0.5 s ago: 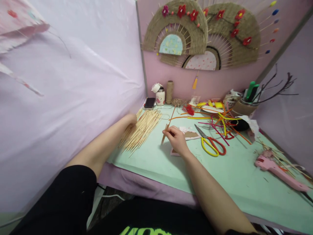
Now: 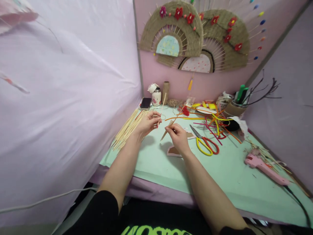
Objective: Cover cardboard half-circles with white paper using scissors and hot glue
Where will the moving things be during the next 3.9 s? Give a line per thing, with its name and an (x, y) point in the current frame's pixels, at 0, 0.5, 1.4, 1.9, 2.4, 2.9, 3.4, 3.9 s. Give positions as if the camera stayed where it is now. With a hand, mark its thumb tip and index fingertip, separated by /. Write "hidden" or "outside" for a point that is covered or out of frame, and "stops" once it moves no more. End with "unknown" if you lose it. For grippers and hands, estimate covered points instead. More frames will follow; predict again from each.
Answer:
cardboard piece with skewer attached: (166, 131) (170, 130) (169, 131) (168, 130) (166, 126) (163, 124) (161, 121) (161, 122)
bamboo skewer: (162, 110) (171, 113) (173, 115) (171, 113) (166, 109) (161, 107) stops
scissors with red and yellow handles: (203, 141) (203, 141) (203, 141) (203, 141) (200, 138) (183, 121) (177, 115) (180, 115)
left hand: (161, 118)/(160, 114) (167, 133)/(167, 131) (170, 137)/(169, 139) (171, 134)/(171, 136) (169, 131)/(169, 131) (167, 128)/(166, 128) stops
right hand: (166, 127)/(168, 133) (169, 127)/(168, 129) (168, 128)/(167, 127) (173, 127)/(172, 124) (207, 146)/(207, 142) (193, 124)/(190, 123) (182, 120)/(180, 119) (175, 134)/(172, 131)

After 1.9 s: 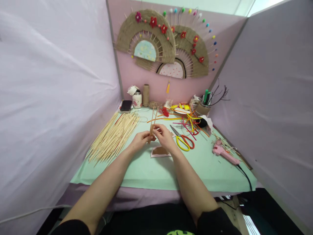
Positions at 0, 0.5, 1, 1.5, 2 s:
cardboard piece with skewer attached: (151, 133) (148, 129) (145, 127) (144, 125) (144, 125)
bamboo skewer: (153, 116) (147, 112) (143, 110) stops
scissors with red and yellow handles: (181, 139) (180, 137) (164, 123) (159, 118) (161, 118)
left hand: (154, 137)/(154, 138) (152, 134)/(152, 133) (149, 131)/(149, 131) stops
right hand: (155, 130)/(154, 127) (186, 144)/(185, 141) (173, 125)/(170, 124) (163, 122)/(161, 121) (157, 136)/(154, 133)

